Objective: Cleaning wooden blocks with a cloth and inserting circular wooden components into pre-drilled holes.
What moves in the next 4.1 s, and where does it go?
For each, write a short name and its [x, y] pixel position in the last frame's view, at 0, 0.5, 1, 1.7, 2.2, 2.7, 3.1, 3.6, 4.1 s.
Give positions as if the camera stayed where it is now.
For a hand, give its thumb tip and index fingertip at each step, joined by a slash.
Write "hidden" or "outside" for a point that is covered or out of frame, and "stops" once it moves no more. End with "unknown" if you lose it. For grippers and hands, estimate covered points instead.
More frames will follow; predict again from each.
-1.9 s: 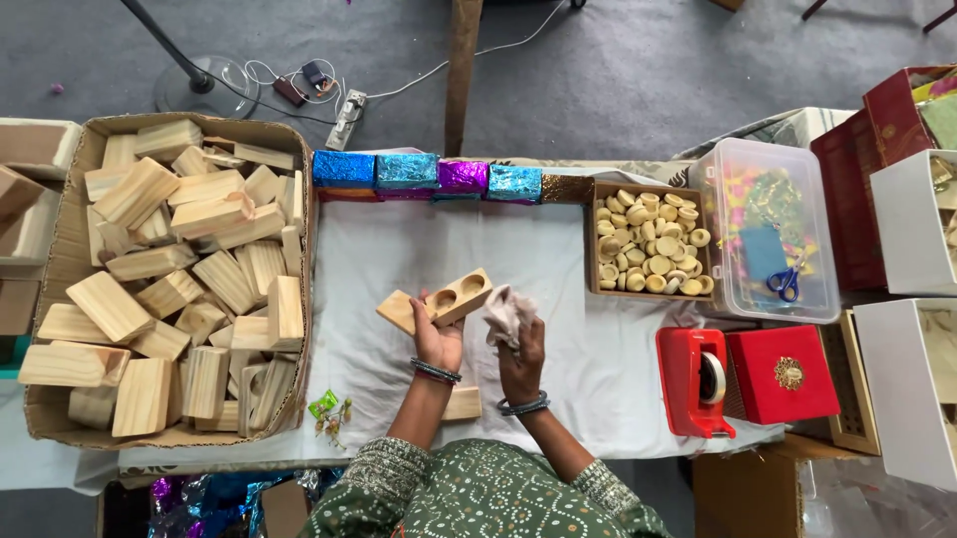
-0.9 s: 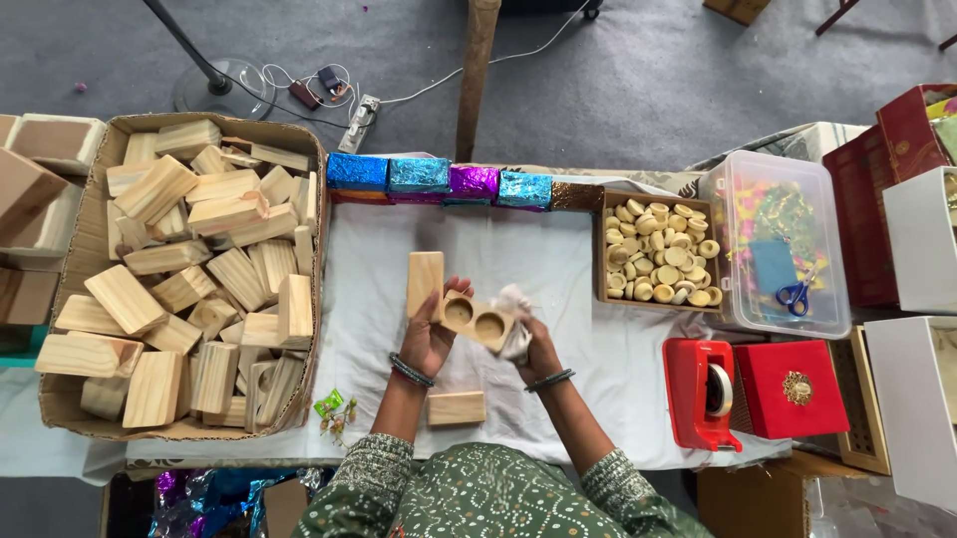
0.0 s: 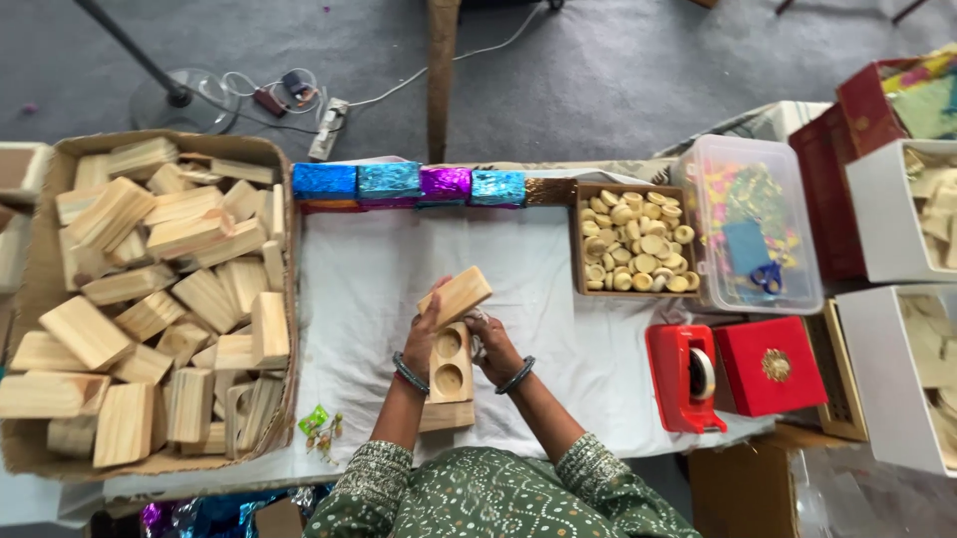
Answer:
two-hole wooden block with open swivel lid: [450, 341] [422, 324] [454, 309] [441, 301] [424, 300] [437, 303] [451, 301] [418, 306] [455, 351]
small white cleaning cloth: [477, 336] [473, 340] [514, 287] [464, 319] [463, 342] [455, 349] [463, 332] [500, 307] [470, 285]
left hand: [433, 294]/[449, 277] [385, 290]/[414, 285] [421, 301]/[437, 290] [452, 311]/[452, 296] [432, 307]/[434, 294] [435, 302]/[442, 292] [460, 305]/[459, 294] [389, 283]/[399, 273] [419, 306]/[463, 307]
right hand: [469, 322]/[455, 319] [458, 366]/[458, 344] [507, 298]/[510, 298] [449, 337]/[449, 318] [472, 318]/[463, 317] [461, 350]/[456, 329] [466, 349]/[459, 344] [511, 308]/[509, 294] [469, 308]/[468, 288]

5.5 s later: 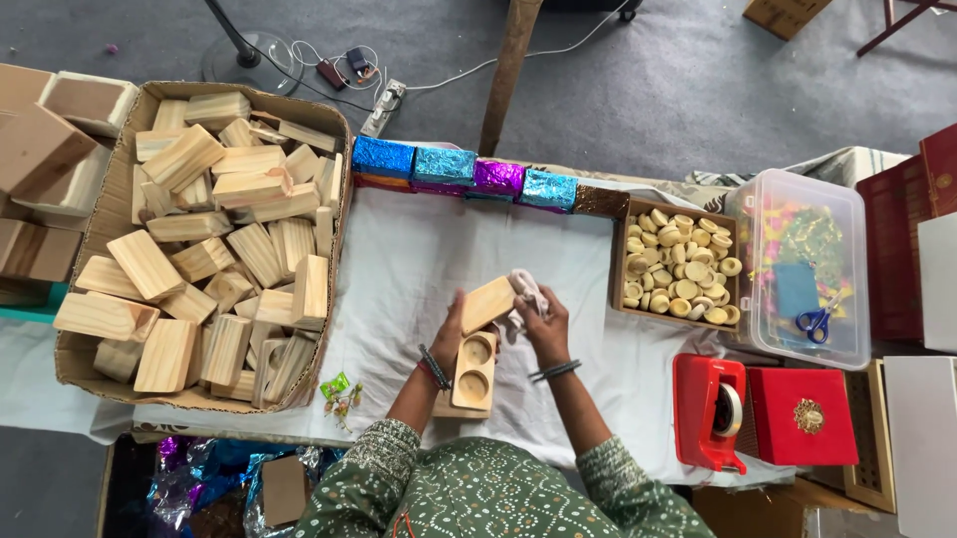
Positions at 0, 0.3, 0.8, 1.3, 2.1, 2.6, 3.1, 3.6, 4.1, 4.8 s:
two-hole wooden block with open swivel lid: [477, 350] [486, 345] [480, 345] [483, 350] [479, 344] [501, 308] [484, 311] [483, 302] [506, 297] [485, 311]
small white cleaning cloth: [523, 297] [523, 292] [514, 307] [530, 289] [547, 301] [509, 328] [498, 340] [504, 338] [491, 362] [538, 291]
left hand: [457, 290]/[501, 312] [446, 298]/[492, 311] [449, 293]/[487, 297] [454, 301]/[489, 304] [452, 294]/[478, 302] [502, 322]/[497, 294] [481, 301]/[485, 291] [475, 292]/[485, 279] [504, 297]/[509, 287] [467, 307]/[480, 299]
right hand: [517, 298]/[520, 283] [513, 301]/[522, 280] [512, 334]/[508, 313] [521, 305]/[522, 292] [537, 316]/[545, 298] [493, 349]/[495, 328] [500, 361]/[493, 344] [494, 349]/[493, 334] [487, 369]/[484, 356] [519, 324]/[527, 298]

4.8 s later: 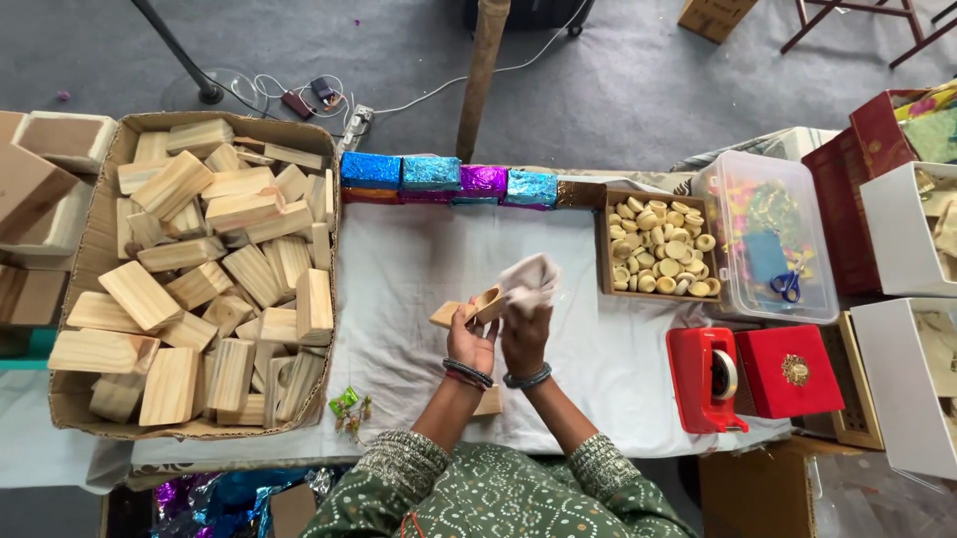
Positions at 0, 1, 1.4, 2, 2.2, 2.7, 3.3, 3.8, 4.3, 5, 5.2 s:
two-hole wooden block with open swivel lid: [476, 311] [490, 310] [459, 295] [461, 281] [458, 282] [479, 280] [466, 293] [476, 296] [473, 303] [479, 306] [484, 290]
small white cleaning cloth: [528, 282] [507, 285] [505, 314] [521, 314] [524, 302] [503, 302] [540, 297] [488, 314] [489, 323] [493, 309] [504, 322]
left hand: [458, 309]/[470, 300] [467, 278]/[489, 276] [423, 275]/[445, 267] [447, 281]/[441, 264] [458, 281]/[445, 261] [493, 295]/[486, 276] [457, 280]/[460, 270] [457, 285]/[485, 287] [463, 299]/[478, 308] [473, 304]/[472, 289] [475, 299]/[474, 272]
right hand: [513, 316]/[518, 290] [513, 292]/[496, 280] [496, 327]/[499, 310] [511, 327]/[514, 316] [512, 318]/[518, 305] [497, 323]/[493, 309] [536, 308]/[540, 291] [460, 339]/[476, 324] [480, 350]/[486, 338] [483, 321]/[480, 310] [497, 295]/[485, 294]

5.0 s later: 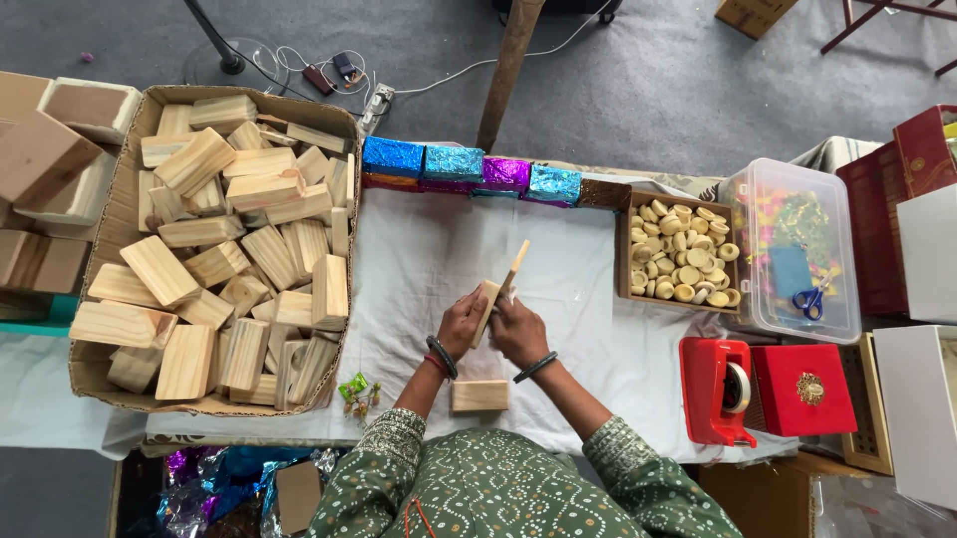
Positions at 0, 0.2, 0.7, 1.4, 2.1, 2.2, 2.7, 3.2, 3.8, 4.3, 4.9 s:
two-hole wooden block with open swivel lid: [490, 300] [497, 284] [482, 297] [483, 273] [485, 307] [488, 298] [463, 282] [466, 284] [491, 301] [498, 311] [495, 311]
small white cleaning cloth: [504, 303] [514, 317] [530, 280] [507, 290] [505, 301] [500, 310] [492, 323] [500, 329] [543, 317] [556, 294] [540, 285]
left hand: [484, 298]/[484, 282] [487, 294]/[487, 266] [465, 281]/[489, 292] [482, 291]/[489, 271] [486, 284]/[493, 288] [485, 286]/[491, 274] [433, 267]/[464, 268] [439, 268]/[466, 271] [488, 325]/[456, 267] [484, 327]/[481, 287] [482, 326]/[481, 287]
right hand: [493, 315]/[491, 304] [509, 289]/[497, 288] [525, 302]/[522, 282] [487, 304]/[492, 290] [496, 325]/[488, 304] [491, 327]/[483, 304] [481, 356]/[478, 343] [488, 363]/[485, 351] [541, 293]/[536, 290] [548, 295]/[557, 281] [531, 308]/[531, 298]

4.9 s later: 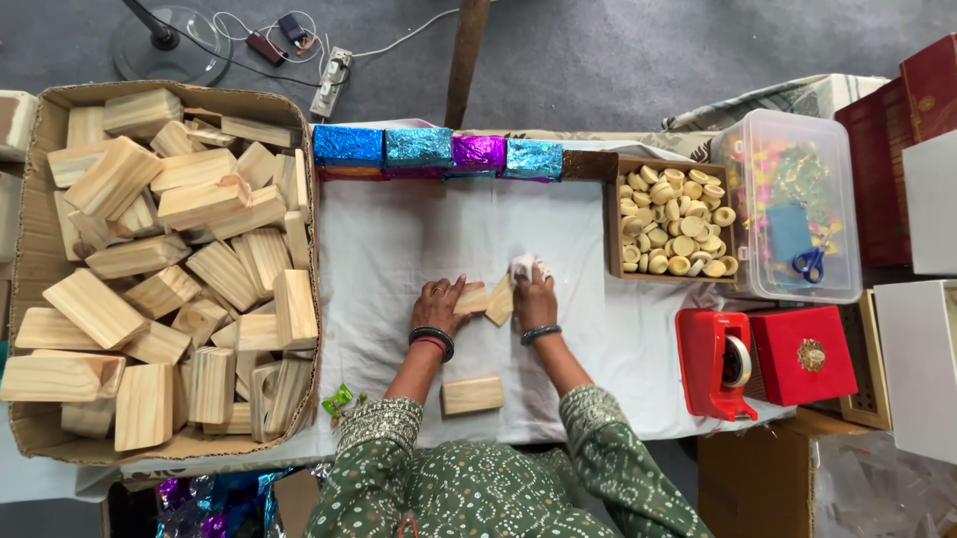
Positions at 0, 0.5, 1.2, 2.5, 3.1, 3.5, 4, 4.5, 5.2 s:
two-hole wooden block with open swivel lid: [480, 300] [481, 302] [456, 301] [475, 283] [482, 281] [474, 284] [482, 278] [486, 276] [511, 268]
small white cleaning cloth: [525, 269] [526, 273] [482, 288] [506, 281] [506, 255] [488, 260] [503, 247] [512, 261] [477, 261]
left hand: [467, 317]/[463, 276] [469, 318]/[464, 277] [448, 321]/[435, 286] [475, 305]/[456, 275] [469, 309]/[456, 277] stops
right hand: [517, 294]/[516, 283] [516, 295]/[514, 285] [466, 314]/[466, 307] [515, 265]/[518, 255] [493, 272]/[493, 253] [476, 271]/[482, 256] [492, 264]/[495, 246] [504, 281]/[502, 261] [468, 272]/[473, 265]

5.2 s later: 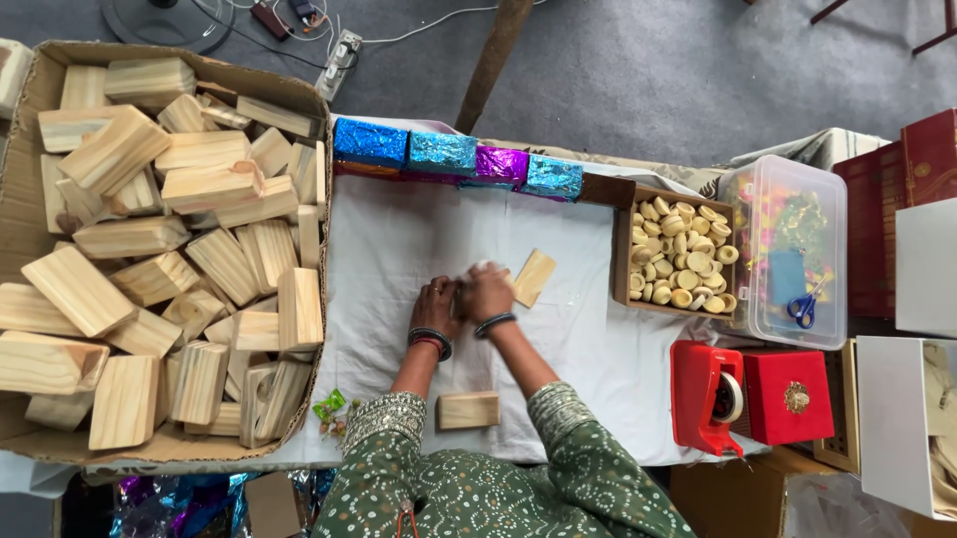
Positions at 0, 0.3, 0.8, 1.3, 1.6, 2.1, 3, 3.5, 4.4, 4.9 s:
two-hole wooden block with open swivel lid: [511, 282] [485, 293] [495, 288] [487, 286] [484, 279] [494, 280] [496, 280] [470, 274] [475, 282] [480, 283]
small white cleaning cloth: [478, 272] [517, 266] [477, 303] [532, 274] [501, 271] [473, 310] [490, 287] [519, 287] [508, 274] [495, 305]
left hand: [462, 314]/[458, 284] [466, 321]/[456, 286] [455, 319]/[458, 285] [473, 311]/[458, 288] [467, 304]/[464, 294] [465, 317]/[466, 294] [477, 316]/[468, 295] [460, 300]/[456, 302] stops
right hand: [468, 282]/[474, 276] [502, 280]/[509, 265] [474, 323]/[472, 304] [528, 278]/[535, 265] [497, 290]/[492, 270] [474, 329]/[468, 311] [481, 299]/[484, 285] [512, 295]/[514, 282] [498, 278]/[503, 266] [493, 318]/[491, 300]

